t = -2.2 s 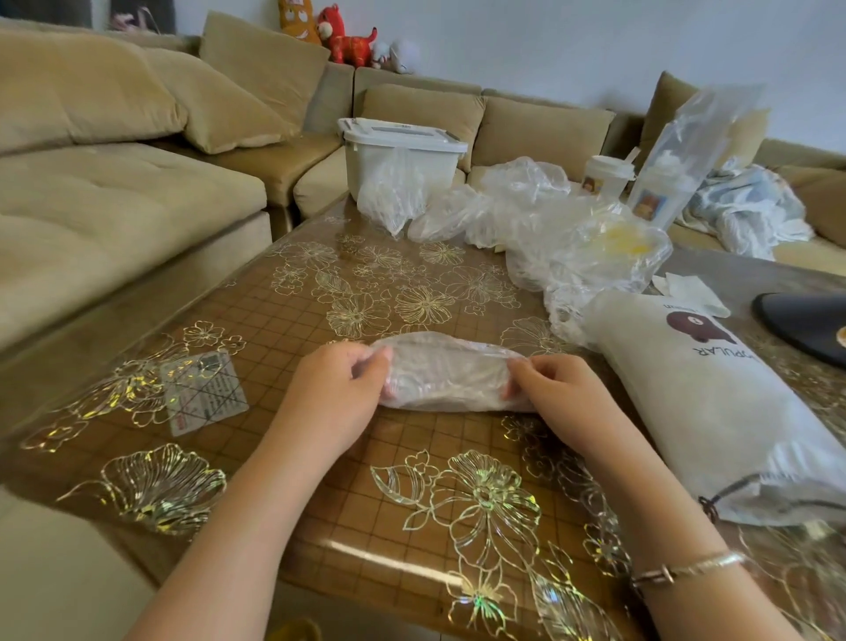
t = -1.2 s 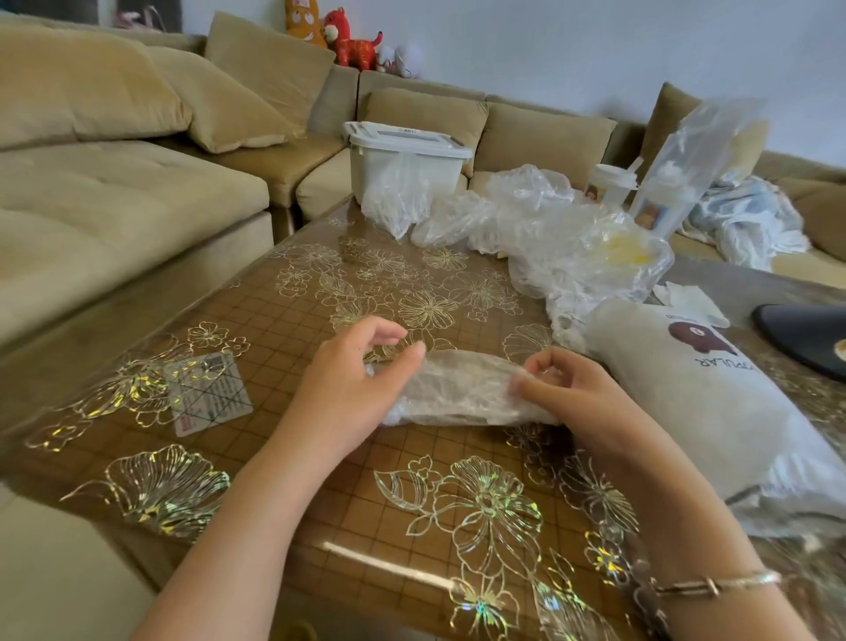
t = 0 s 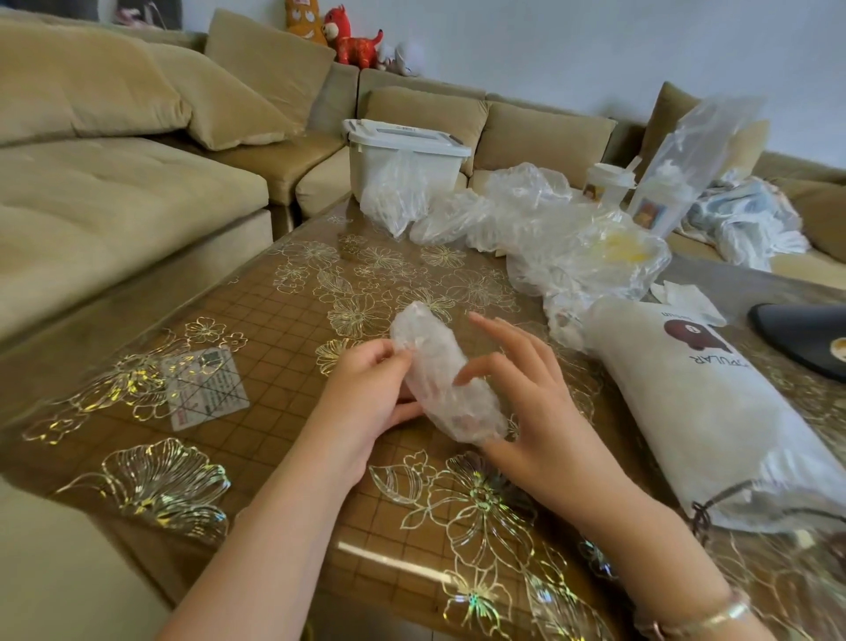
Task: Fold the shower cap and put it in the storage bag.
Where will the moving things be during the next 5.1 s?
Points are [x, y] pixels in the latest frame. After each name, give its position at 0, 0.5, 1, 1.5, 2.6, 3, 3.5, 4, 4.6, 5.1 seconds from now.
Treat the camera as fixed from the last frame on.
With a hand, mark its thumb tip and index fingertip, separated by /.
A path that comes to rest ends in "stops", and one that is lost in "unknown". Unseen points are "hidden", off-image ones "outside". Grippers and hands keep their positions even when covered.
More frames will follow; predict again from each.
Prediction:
clear plastic shower cap: [443, 373] [441, 369] [436, 367] [422, 363] [434, 385] [435, 387] [540, 379] [845, 516] [706, 458] hidden
white drawstring storage bag with bear print: [707, 410] [707, 410] [707, 410] [707, 410] [707, 410] [707, 410] [707, 410] [698, 399] [683, 392] [679, 397]
left hand: [411, 351]/[427, 348] [437, 357]/[439, 383] [410, 370]/[416, 358] [426, 381]/[411, 351] [434, 320]/[435, 300] [427, 371]/[425, 332] [520, 368]/[511, 336] [761, 514]/[734, 457] [725, 464]/[731, 475] [679, 474]/[684, 475]
right hand: [459, 431]/[451, 383] [452, 403]/[456, 413] [452, 380]/[476, 356] [445, 420]/[430, 366] [447, 371]/[462, 358] [439, 382]/[446, 376] [583, 365]/[602, 351] outside [714, 485]/[683, 463] [744, 525]/[666, 458]

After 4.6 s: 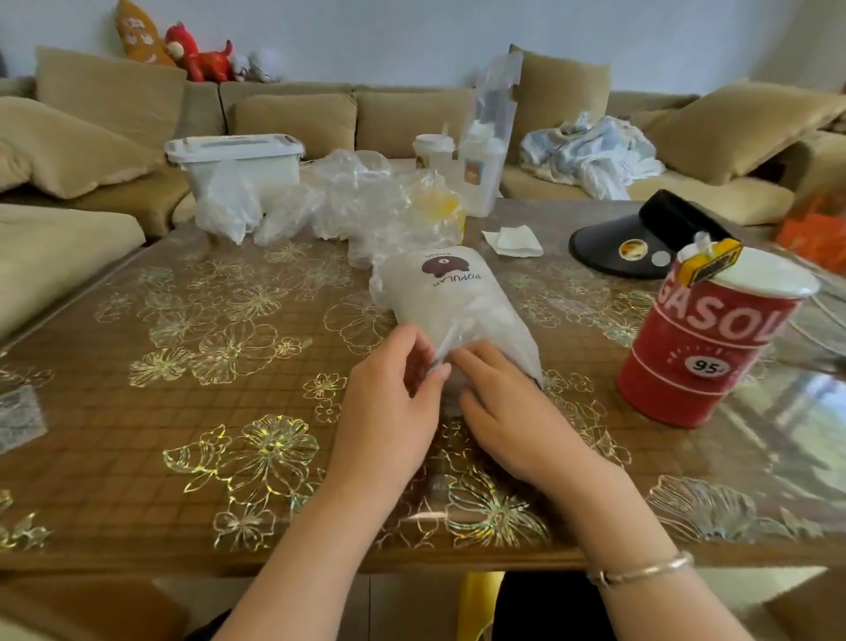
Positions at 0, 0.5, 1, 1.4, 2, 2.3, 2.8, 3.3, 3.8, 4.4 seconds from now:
clear plastic shower cap: [423, 209] [423, 209] [423, 209] [423, 209] [417, 212] [413, 215] [241, 318] [246, 331] [284, 339] [291, 364]
left hand: [445, 363]/[433, 369] [430, 382]/[424, 382] [387, 377]/[383, 360] [214, 325]/[218, 316] [229, 310]/[230, 304] [232, 316]/[233, 310] [212, 308]/[167, 270] [203, 328]/[196, 316] [173, 332]/[206, 319] [217, 332]/[222, 321]
right hand: [457, 383]/[439, 373] [484, 407]/[429, 374] [452, 373]/[409, 382] [287, 287]/[273, 270] [349, 255]/[356, 266] [364, 260]/[375, 260] [212, 298]/[168, 278] [223, 334]/[245, 327] [319, 286]/[316, 296] [287, 282]/[307, 328]

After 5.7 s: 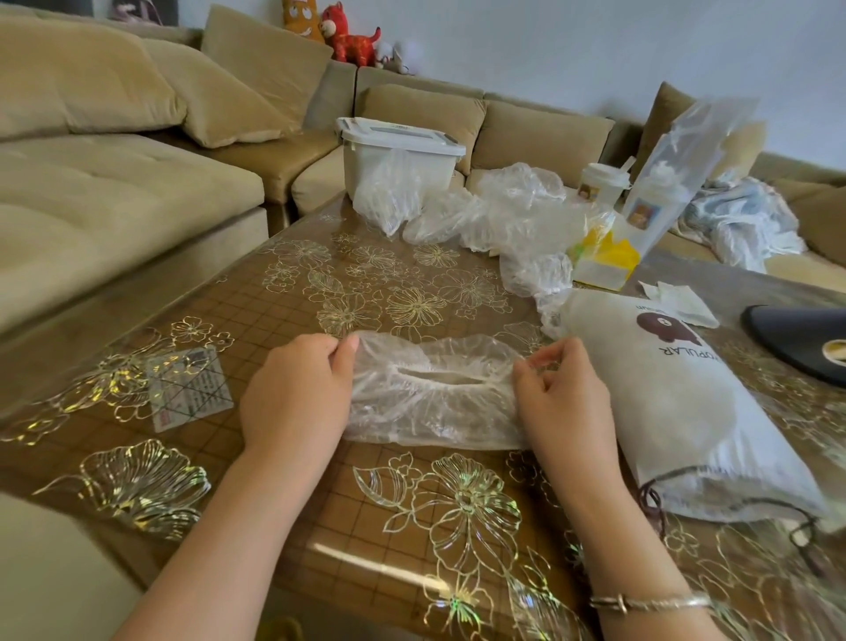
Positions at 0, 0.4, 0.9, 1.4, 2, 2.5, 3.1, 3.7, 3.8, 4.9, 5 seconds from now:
clear plastic shower cap: [436, 391] [451, 414] [418, 413] [424, 417] [428, 384] [406, 399] [408, 405] [459, 448] [471, 442] [416, 388] [413, 392]
left hand: [348, 326]/[336, 380] [440, 376]/[446, 333] [433, 448]/[408, 347] [426, 487]/[412, 409] [366, 373]/[366, 386] [339, 352]/[327, 369] [344, 356]/[330, 355] [456, 374]/[454, 381] [446, 384]/[445, 370] [395, 360]/[374, 329] [390, 372]/[364, 325]
right hand: [520, 355]/[530, 360] [484, 374]/[459, 356] [447, 409]/[446, 357] [468, 472]/[441, 411] [500, 369]/[482, 402] [478, 380]/[485, 409] [446, 389]/[464, 412] [510, 343]/[481, 335] [514, 324]/[485, 323] [418, 445]/[415, 381] [444, 452]/[424, 422]

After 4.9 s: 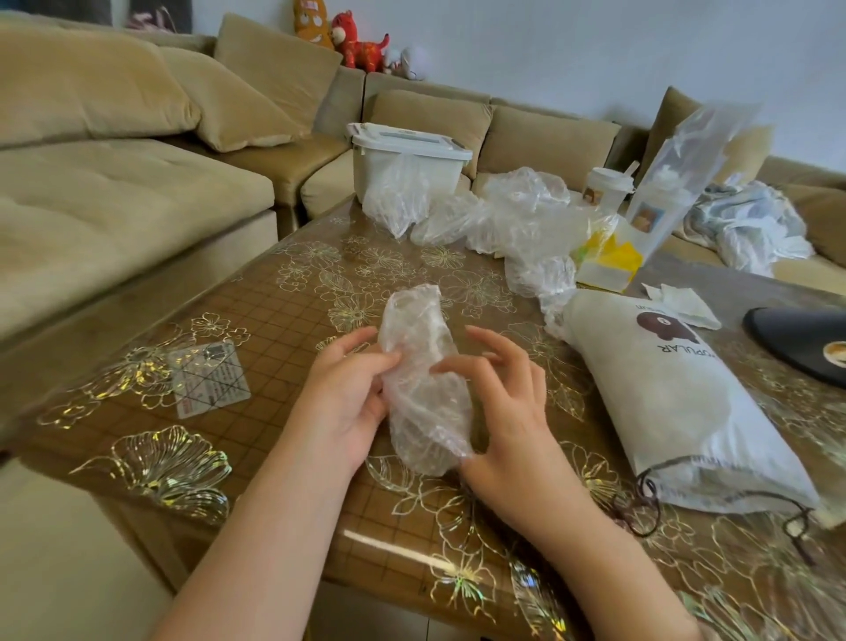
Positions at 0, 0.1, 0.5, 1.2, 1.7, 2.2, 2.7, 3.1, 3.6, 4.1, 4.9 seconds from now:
clear plastic shower cap: [423, 381] [421, 384] [415, 396] [411, 374] [401, 374] [413, 376] [397, 381] [476, 372] [795, 512] [676, 464] hidden
left hand: [403, 355]/[383, 325] [398, 366]/[374, 322] [400, 395]/[427, 391] [394, 360]/[394, 341] [383, 382]/[369, 348] [390, 356]/[391, 379] [368, 363]/[371, 360] [452, 350]/[444, 338] [710, 446]/[673, 415] [656, 439]/[668, 452] [677, 465]/[664, 465]
right hand: [425, 433]/[423, 373] [450, 441]/[431, 412] [435, 439]/[429, 435] [431, 391]/[410, 378] [424, 400]/[413, 390] [438, 366]/[447, 350] [416, 367]/[422, 365] [505, 356]/[520, 345] [841, 535]/[839, 562] [677, 481]/[650, 450] [765, 533]/[709, 485]

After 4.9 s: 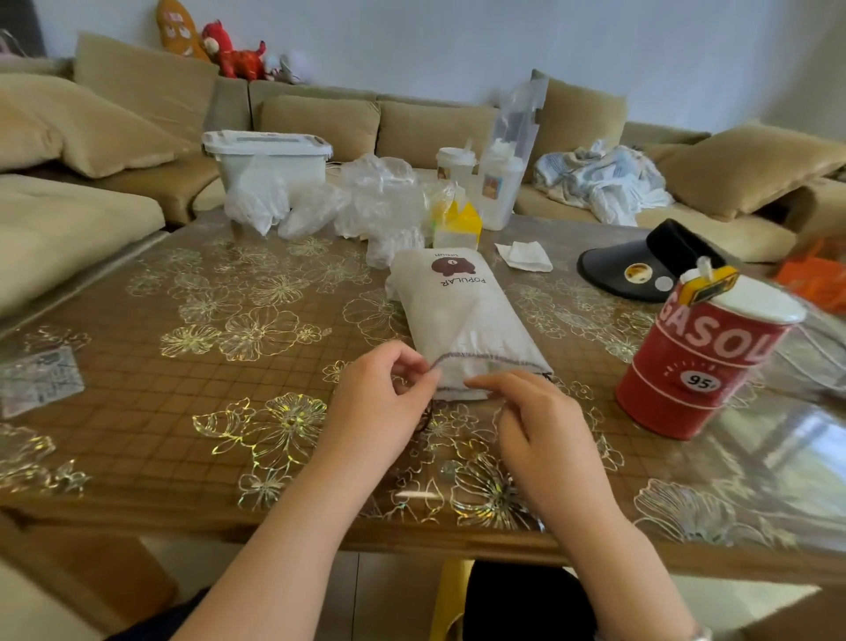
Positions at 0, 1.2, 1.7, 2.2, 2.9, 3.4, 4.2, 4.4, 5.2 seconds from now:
clear plastic shower cap: [395, 247] [387, 244] [301, 257] [290, 300] [288, 317] [325, 292] [302, 301] [311, 318] [300, 326]
left hand: [440, 366]/[433, 368] [267, 285]/[281, 283] [271, 286]/[260, 282] [266, 296]/[253, 285] [231, 282]/[228, 286] [216, 273]/[239, 285] [201, 298]/[212, 296] [194, 246]/[244, 289] [214, 257]/[236, 276]
right hand: [505, 402]/[467, 376] [350, 262]/[368, 271] [331, 283]/[309, 266] [307, 285]/[311, 292] [267, 284]/[275, 282] [312, 286]/[308, 293] [354, 272]/[345, 280] [342, 273]/[339, 282] [306, 282]/[309, 292]

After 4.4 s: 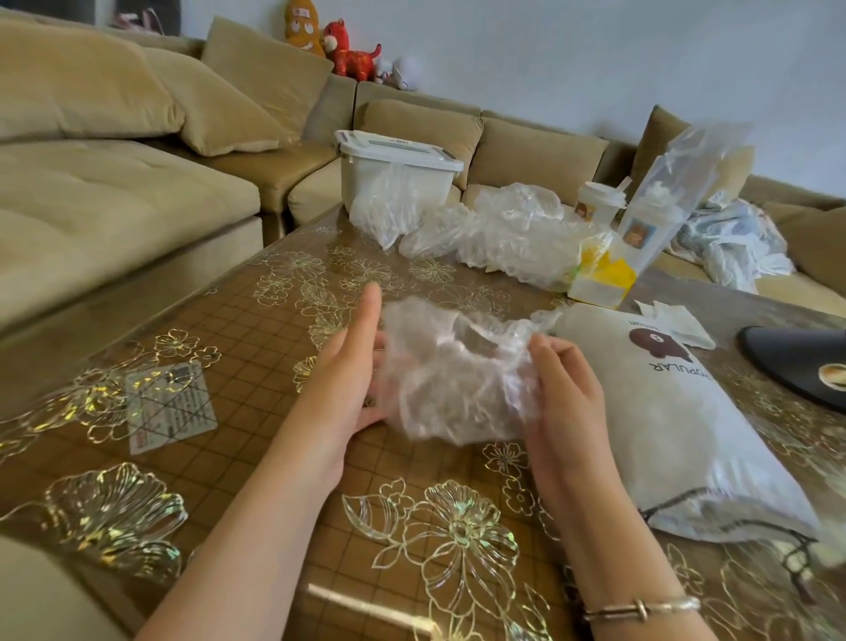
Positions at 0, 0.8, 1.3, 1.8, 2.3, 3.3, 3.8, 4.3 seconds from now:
clear plastic shower cap: [456, 370] [447, 381] [460, 385] [434, 400] [432, 411] [439, 395] [421, 417] [464, 419]
left hand: [384, 282]/[405, 332] [416, 306]/[402, 316] [437, 370]/[420, 329] [379, 375]/[392, 301] [426, 460]/[406, 361] [374, 351]/[375, 401] [353, 372]/[341, 382] [455, 409]/[451, 376]
right hand: [532, 337]/[524, 347] [496, 345]/[492, 356] [516, 335]/[531, 350] [498, 386]/[513, 355] [452, 446]/[459, 373] [512, 388]/[514, 427] [487, 384]/[508, 399] [488, 392]/[510, 410]

